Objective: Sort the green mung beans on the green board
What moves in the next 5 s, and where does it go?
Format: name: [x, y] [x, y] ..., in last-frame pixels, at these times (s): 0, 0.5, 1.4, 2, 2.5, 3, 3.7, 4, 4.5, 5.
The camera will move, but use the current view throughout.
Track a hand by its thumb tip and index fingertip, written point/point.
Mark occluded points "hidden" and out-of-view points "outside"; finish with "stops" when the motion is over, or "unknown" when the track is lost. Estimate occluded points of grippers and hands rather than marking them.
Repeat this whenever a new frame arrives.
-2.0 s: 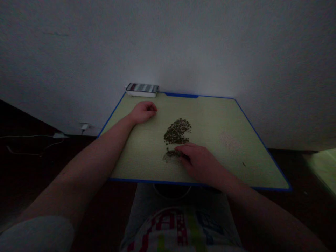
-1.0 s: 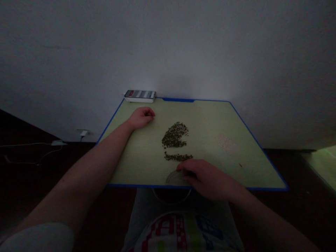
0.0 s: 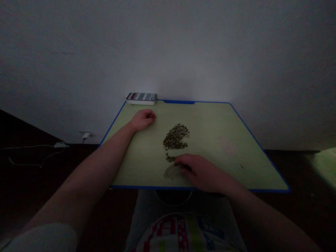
clear plastic protractor: [174, 172] [182, 181] [160, 183] [166, 177] [166, 174] [175, 174] [179, 172] [184, 174] [192, 175] [199, 178]
right hand: [183, 168]/[174, 165] [192, 178]/[182, 176] [166, 196]/[162, 191] [169, 197]/[166, 183] [167, 189]/[163, 179] [175, 190]/[172, 186] [181, 185]/[176, 179] [186, 186]/[182, 181] [197, 188]/[191, 182] [203, 191]/[197, 184]

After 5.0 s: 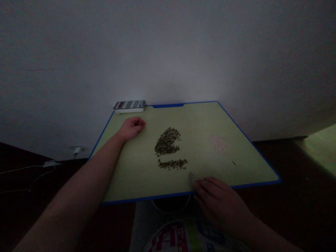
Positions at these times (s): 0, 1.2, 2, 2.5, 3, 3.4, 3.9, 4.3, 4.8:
clear plastic protractor: [193, 181] [187, 176] [212, 151] [203, 161] [194, 159] [196, 167] [188, 176] [195, 168] [192, 165]
right hand: [198, 195]/[191, 188] [192, 188]/[185, 182] [213, 160]/[211, 154] [213, 168]/[204, 162] [203, 163]/[195, 159] [206, 170]/[197, 167] [201, 187]/[189, 180] [203, 174]/[193, 170] [201, 170]/[192, 166]

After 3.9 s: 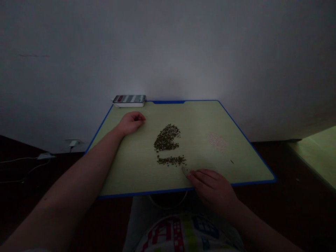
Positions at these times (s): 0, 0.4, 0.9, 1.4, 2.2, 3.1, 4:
clear plastic protractor: [187, 173] [194, 165] [191, 162] [193, 170] [187, 171] [181, 181] [185, 175]
right hand: [199, 184]/[187, 177] [202, 171]/[192, 167] [200, 167]/[191, 163] [205, 173]/[196, 171] [195, 174]/[189, 162] [192, 194]/[181, 187] [196, 192]/[184, 182]

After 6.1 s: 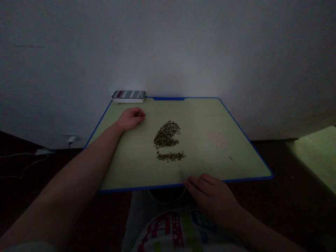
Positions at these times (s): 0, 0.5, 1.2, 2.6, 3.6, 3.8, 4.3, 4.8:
clear plastic protractor: [184, 176] [179, 173] [191, 164] [210, 144] [184, 167] [190, 161] [188, 160] [209, 142]
right hand: [197, 190]/[185, 183] [190, 187]/[179, 178] [198, 177]/[188, 168] [212, 151]/[206, 147] [192, 178]/[183, 171] [195, 172]/[189, 166] [195, 173]/[187, 167] [210, 149]/[204, 144]

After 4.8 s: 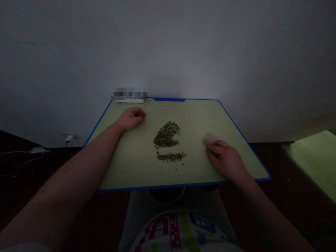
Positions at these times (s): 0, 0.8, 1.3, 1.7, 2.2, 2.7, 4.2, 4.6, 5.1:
clear plastic protractor: [208, 143] [189, 161] [187, 162] [187, 168] [186, 166] [186, 172] [187, 171] [182, 172] [183, 168]
right hand: [209, 151]/[204, 146] [199, 167]/[188, 166] [197, 168]/[187, 166] [198, 174]/[187, 173] [196, 174]/[186, 171] [197, 181]/[187, 179] [198, 179]/[188, 175] [193, 180]/[183, 178] [193, 179]/[184, 175]

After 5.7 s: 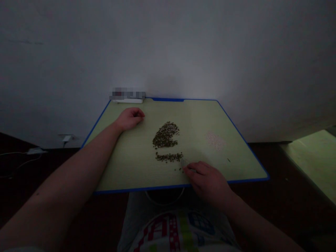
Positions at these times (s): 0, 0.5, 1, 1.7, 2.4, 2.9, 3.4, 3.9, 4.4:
clear plastic protractor: [184, 165] [198, 149] [187, 161] [185, 161] [186, 157] [191, 153] [203, 142] [192, 152] [186, 155]
right hand: [192, 175]/[183, 169] [201, 157]/[195, 151] [193, 171]/[185, 164] [193, 170]/[184, 165] [191, 167]/[183, 162] [196, 161]/[188, 155] [203, 145]/[198, 141] [202, 157]/[191, 156] [196, 157]/[185, 158]

